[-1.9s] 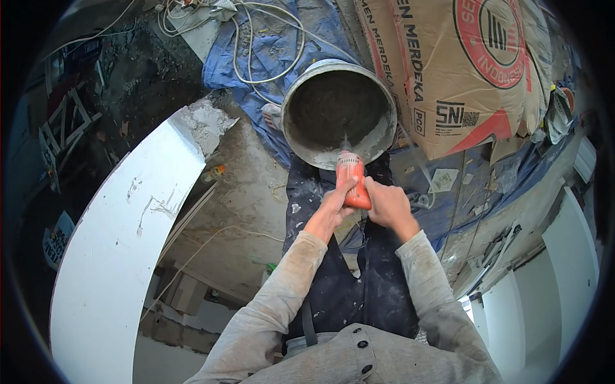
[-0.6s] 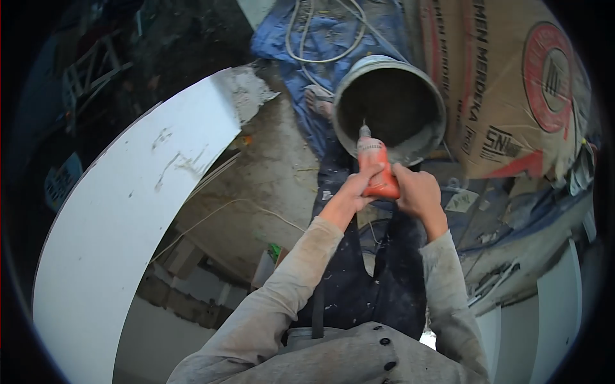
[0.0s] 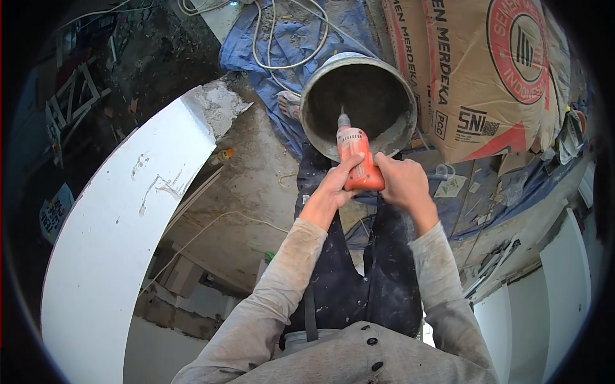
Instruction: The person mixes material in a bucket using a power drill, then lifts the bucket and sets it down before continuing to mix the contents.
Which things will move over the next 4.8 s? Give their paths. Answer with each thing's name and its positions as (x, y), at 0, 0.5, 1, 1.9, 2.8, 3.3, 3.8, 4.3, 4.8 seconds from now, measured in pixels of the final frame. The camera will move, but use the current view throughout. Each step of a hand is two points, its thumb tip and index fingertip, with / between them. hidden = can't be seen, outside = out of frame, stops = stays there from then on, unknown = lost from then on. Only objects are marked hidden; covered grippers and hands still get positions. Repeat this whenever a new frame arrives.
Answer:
orange power drill with mixing rod: (357, 156) (369, 155) (379, 161) (377, 157) (357, 155) (355, 146) (361, 148) (374, 145) (368, 137)
left hand: (361, 153)/(363, 155) (374, 147)/(377, 151) (384, 155)/(386, 160) (381, 147)/(383, 154) (357, 148)/(359, 153) (352, 137)/(356, 141) (361, 139)/(364, 144) (376, 142)/(376, 146) (368, 132)/(370, 138)
right hand: (384, 180)/(382, 166) (396, 181)/(395, 168) (404, 189)/(404, 175) (399, 179)/(399, 166) (381, 172)/(379, 160) (381, 161)/(378, 149) (387, 167)/(387, 156) (400, 170)/(400, 158) (394, 163)/(393, 150)

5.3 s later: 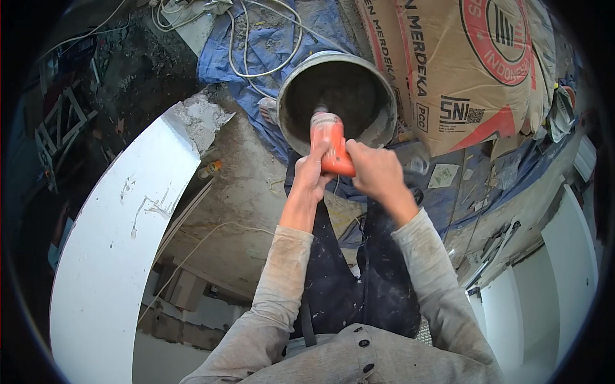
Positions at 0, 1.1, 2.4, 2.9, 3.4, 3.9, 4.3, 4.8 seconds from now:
orange power drill with mixing rod: (330, 141) (337, 167) (330, 178) (324, 173) (330, 168) (344, 171) (352, 176) (351, 186)
left hand: (324, 138)/(331, 146) (342, 164)/(344, 170) (334, 177)/(336, 181) (327, 174)/(330, 176) (336, 171)/(337, 173) (353, 175)/(352, 178) (357, 180)/(359, 184) (354, 180)/(358, 184)
right hand: (358, 165)/(355, 151) (366, 191)/(364, 180) (358, 198)/(357, 188) (352, 193)/(351, 183) (362, 189)/(359, 180) (374, 191)/(373, 183) (381, 199)/(379, 189) (378, 210)/(376, 201)

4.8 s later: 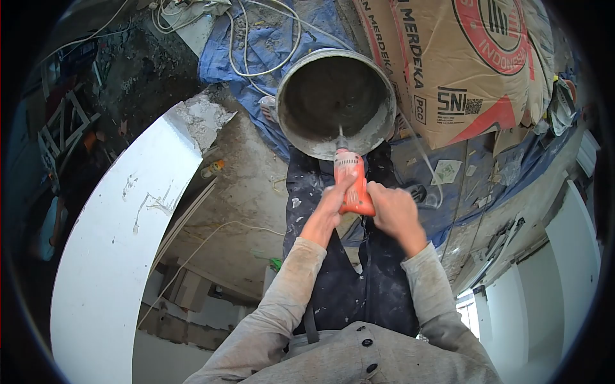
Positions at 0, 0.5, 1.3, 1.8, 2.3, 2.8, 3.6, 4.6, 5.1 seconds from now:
orange power drill with mixing rod: (351, 180) (342, 192) (334, 183) (339, 181) (357, 175) (359, 174) (377, 218) (359, 227) (356, 206)
left hand: (354, 174)/(358, 179) (343, 186)/(349, 190) (333, 181)/(342, 185) (339, 176)/(348, 180) (360, 171)/(365, 177) (358, 174)/(364, 180) (384, 218)/(386, 212) (367, 228)/(367, 222) (358, 203)/(362, 203)
right hand: (378, 204)/(377, 194) (371, 213)/(368, 204) (366, 202)/(362, 192) (373, 202)/(368, 193) (388, 201)/(385, 190) (386, 203)/(384, 191) (390, 258)/(399, 233) (373, 264)/(380, 241) (374, 242)/(376, 221)

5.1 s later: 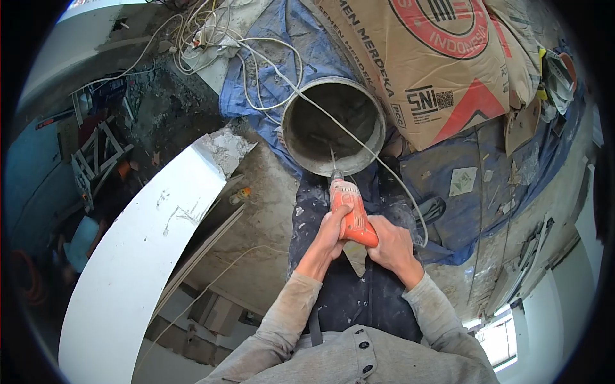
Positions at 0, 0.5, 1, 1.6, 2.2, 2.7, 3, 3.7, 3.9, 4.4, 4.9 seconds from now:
orange power drill with mixing rod: (350, 210) (361, 227) (375, 237) (368, 234) (361, 233) (346, 252) (337, 260) (349, 247) (341, 264) (379, 299) (421, 288)
grey power cord: (370, 152) (370, 152) (370, 152) (370, 152) (370, 152) (370, 152) (325, 168) (339, 155) (343, 159) (262, 239) (252, 207)
left hand: (350, 207)/(357, 209) (358, 222)/(368, 219) (369, 236)/(377, 228) (368, 231)/(371, 224) (315, 252)/(318, 237) (311, 238)/(309, 228) (370, 210)/(359, 184) (385, 211)/(384, 187) (382, 212)/(383, 190) (286, 249)/(285, 247) (260, 212)/(262, 209)
right hand: (370, 243)/(369, 223) (386, 259)/(385, 241) (401, 264)/(401, 248) (384, 264)/(382, 233) (356, 262)/(367, 232) (344, 277)/(362, 248) (337, 289)/(352, 257) (348, 276)/(368, 241) (344, 298)/(360, 259) (363, 341)/(372, 305) (416, 306)/(413, 287)

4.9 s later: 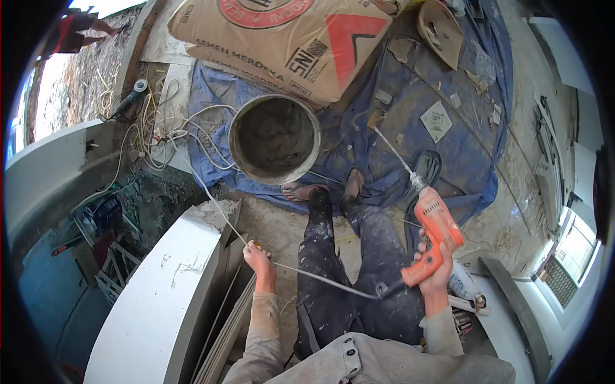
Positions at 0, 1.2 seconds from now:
orange power drill with mixing rod: (437, 221) (415, 170)
grey power cord: (240, 238) (319, 189)
left hand: (252, 242)/(255, 239) (296, 193)/(298, 198)
right hand: (444, 241)/(430, 226) (411, 180)/(410, 169)

